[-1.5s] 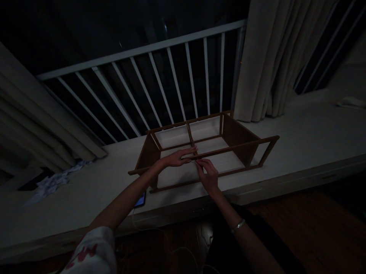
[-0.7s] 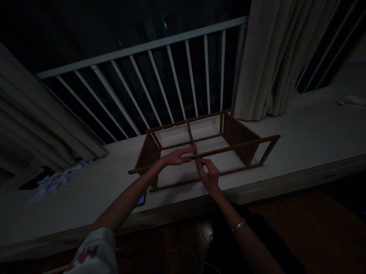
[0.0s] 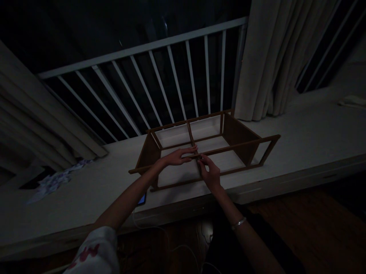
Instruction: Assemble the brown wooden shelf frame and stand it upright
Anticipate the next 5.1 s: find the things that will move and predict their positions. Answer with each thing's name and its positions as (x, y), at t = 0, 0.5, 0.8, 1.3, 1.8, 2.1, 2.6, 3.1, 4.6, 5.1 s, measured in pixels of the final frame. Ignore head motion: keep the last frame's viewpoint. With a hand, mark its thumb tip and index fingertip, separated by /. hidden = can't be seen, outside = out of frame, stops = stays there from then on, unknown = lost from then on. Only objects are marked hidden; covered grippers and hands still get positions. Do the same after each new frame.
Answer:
right hand: (202, 164)/(201, 156) (201, 164)/(198, 157) (202, 163)/(200, 158) (201, 162)/(203, 161) (201, 163)/(202, 163) (200, 161)/(202, 162) (200, 163)/(199, 160) (200, 166)/(196, 161) stops

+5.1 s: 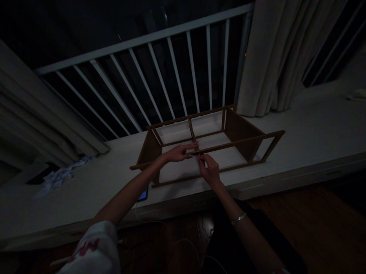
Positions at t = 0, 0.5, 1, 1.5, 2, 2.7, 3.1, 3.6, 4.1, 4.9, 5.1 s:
right hand: (200, 160)/(198, 160) (200, 159)/(198, 157) (201, 158)/(206, 151) (202, 159)/(200, 152) (203, 160)/(200, 152) (204, 159)/(205, 154) (204, 159)/(205, 156) (203, 160)/(204, 159) (202, 160)/(201, 157) (200, 159)/(203, 156) (199, 159)/(199, 157)

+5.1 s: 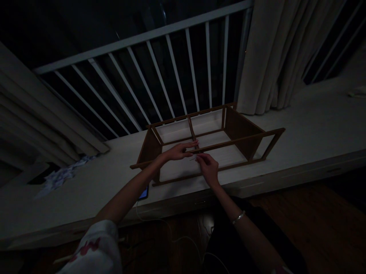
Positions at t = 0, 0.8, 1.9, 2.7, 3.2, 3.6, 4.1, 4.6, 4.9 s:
small metal hex key: (196, 156) (194, 157) (197, 153) (199, 152) (201, 152) (202, 152) (201, 152) (201, 151) (204, 154)
right hand: (199, 157)/(199, 155) (199, 160)/(196, 155) (201, 157)/(199, 154) (201, 155)/(199, 154) (203, 154)/(206, 149) (204, 154)/(209, 146) (203, 156)/(203, 153) (205, 158)/(199, 151) (205, 157)/(204, 149)

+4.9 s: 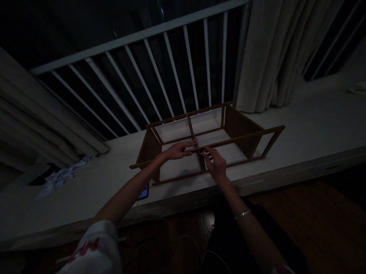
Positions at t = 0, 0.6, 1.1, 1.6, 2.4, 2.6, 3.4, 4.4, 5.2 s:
small metal hex key: (203, 152) (203, 154) (203, 155) (201, 155) (196, 156) (196, 156) (194, 154) (200, 149) (201, 148)
right hand: (204, 155)/(204, 148) (205, 156)/(205, 154) (204, 156)/(205, 154) (202, 156)/(203, 155) (200, 157)/(202, 155) (200, 159)/(196, 156) (198, 159)/(197, 155) (201, 154)/(200, 153) (202, 158)/(197, 150)

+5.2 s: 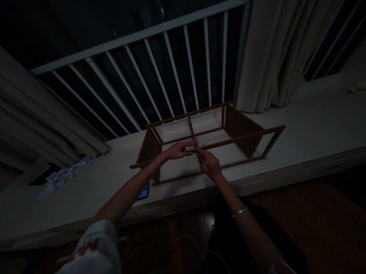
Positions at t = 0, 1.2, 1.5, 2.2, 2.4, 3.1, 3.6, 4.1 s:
small metal hex key: (201, 148) (203, 153) (202, 153) (200, 154) (199, 155) (195, 155) stops
right hand: (202, 157)/(197, 150) (206, 156)/(204, 152) (205, 156)/(204, 154) (203, 157)/(201, 154) (201, 157)/(201, 153) (198, 157)/(197, 155) stops

